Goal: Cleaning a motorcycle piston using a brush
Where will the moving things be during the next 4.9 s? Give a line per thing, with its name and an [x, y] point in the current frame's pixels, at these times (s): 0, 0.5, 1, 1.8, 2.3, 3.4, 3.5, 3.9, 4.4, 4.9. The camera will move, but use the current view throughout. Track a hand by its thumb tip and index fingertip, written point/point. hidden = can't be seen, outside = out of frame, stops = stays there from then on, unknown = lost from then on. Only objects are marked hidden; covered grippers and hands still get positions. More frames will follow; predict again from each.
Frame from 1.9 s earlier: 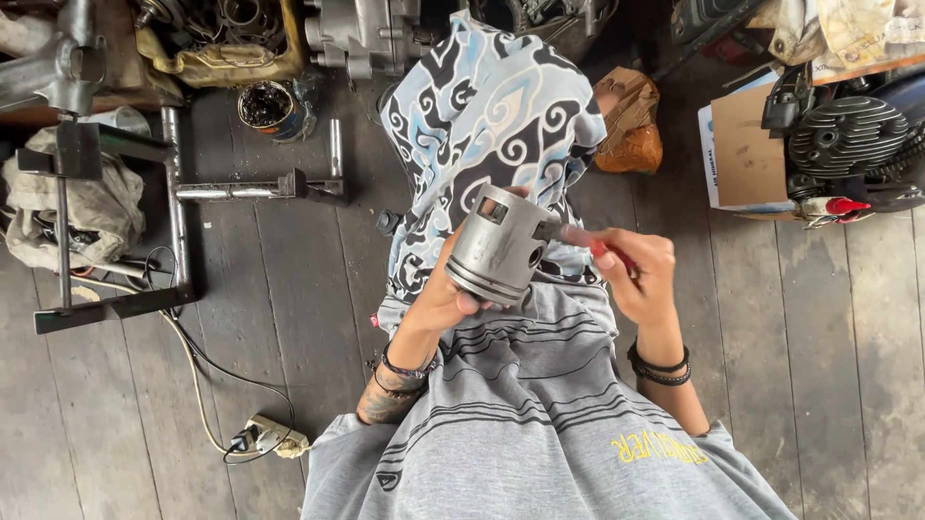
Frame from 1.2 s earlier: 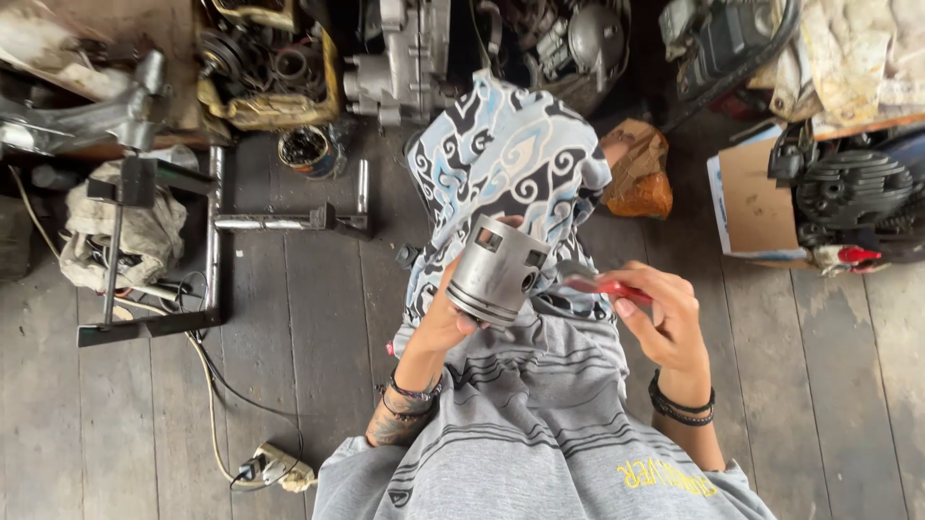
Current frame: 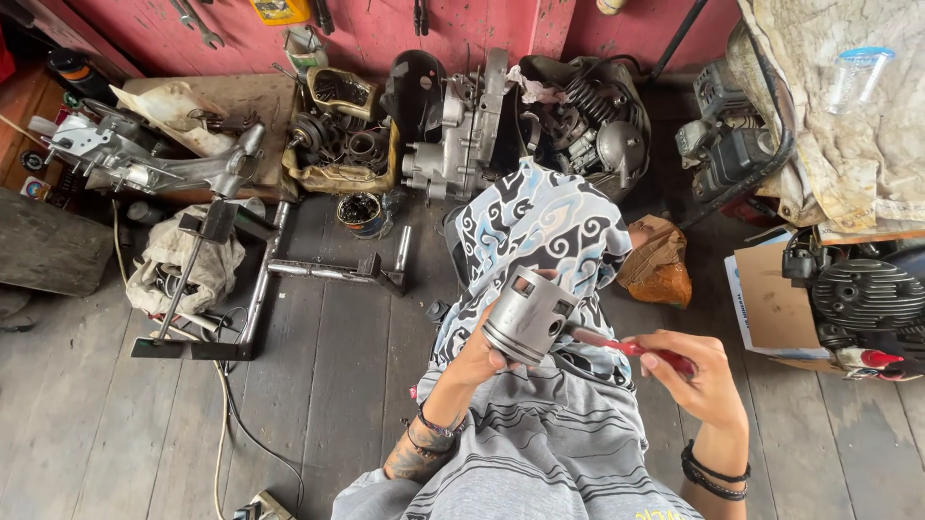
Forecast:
silver motorcycle piston: [529, 315] [540, 323] [542, 325] [532, 318] [532, 325] [535, 328] [535, 327] [530, 323] [541, 310] [555, 312]
small red-handled brush: [630, 348] [619, 357] [610, 367] [593, 355] [588, 363] [593, 360] [609, 330] [578, 361] [601, 316] [616, 331]
left hand: [492, 361]/[539, 276] [498, 371]/[567, 272] [508, 374]/[564, 293] [513, 371]/[540, 273] [520, 386]/[544, 277] [518, 386]/[545, 280] [516, 387]/[540, 280] [543, 379]/[539, 277] [536, 365]/[550, 270] [554, 360]/[556, 264]
right hand: [645, 362]/[638, 349] [631, 361]/[617, 356] [624, 367]/[605, 365] [606, 358]/[594, 354] [602, 362]/[587, 363] [606, 361]/[589, 362] [619, 337]/[605, 332] [594, 356]/[579, 358] [612, 320]/[600, 324] [626, 334]/[611, 340]

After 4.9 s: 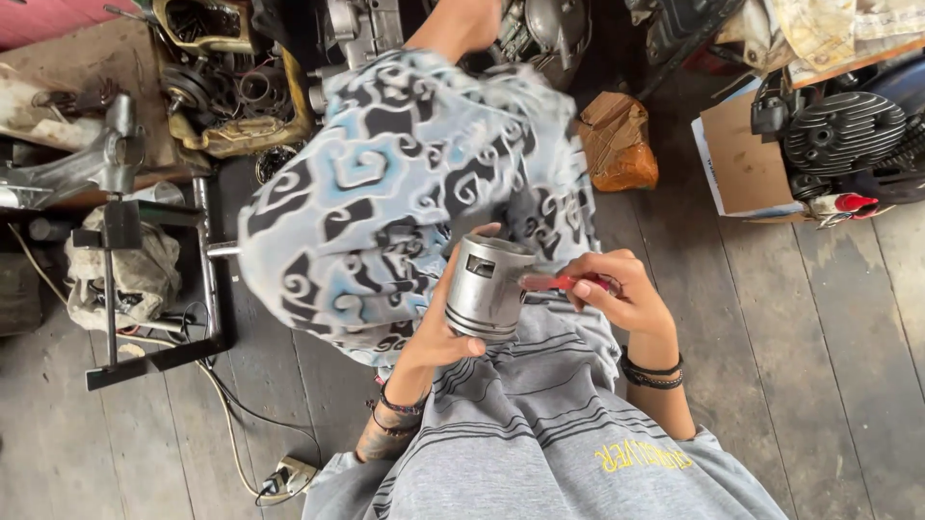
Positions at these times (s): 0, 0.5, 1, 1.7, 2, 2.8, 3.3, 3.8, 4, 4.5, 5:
silver motorcycle piston: [487, 287] [522, 307] [481, 306] [503, 320] [522, 311] [498, 308] [484, 320] [479, 320] [487, 321] [492, 328] [482, 332]
small red-handled brush: [565, 283] [591, 304] [566, 291] [590, 304] [607, 285] [551, 332] [567, 303] [572, 318] [560, 310] [554, 332] [562, 322]
left hand: [491, 348]/[482, 223] [508, 376]/[527, 248] [481, 376]/[488, 248] [496, 394]/[512, 262] [513, 384]/[533, 265] [486, 372]/[507, 250] [469, 390]/[501, 245] [467, 404]/[488, 250] [493, 409]/[496, 252] [469, 413]/[505, 263] [464, 424]/[496, 266]
right hand: [576, 287]/[562, 292] [601, 305]/[590, 309] [579, 298]/[565, 296] [595, 310]/[582, 301] [615, 292]/[606, 286] [559, 333]/[550, 331] [572, 310]/[564, 305] [587, 326]/[572, 319] [567, 317]/[555, 311] [567, 337]/[551, 331] [573, 328]/[562, 331]

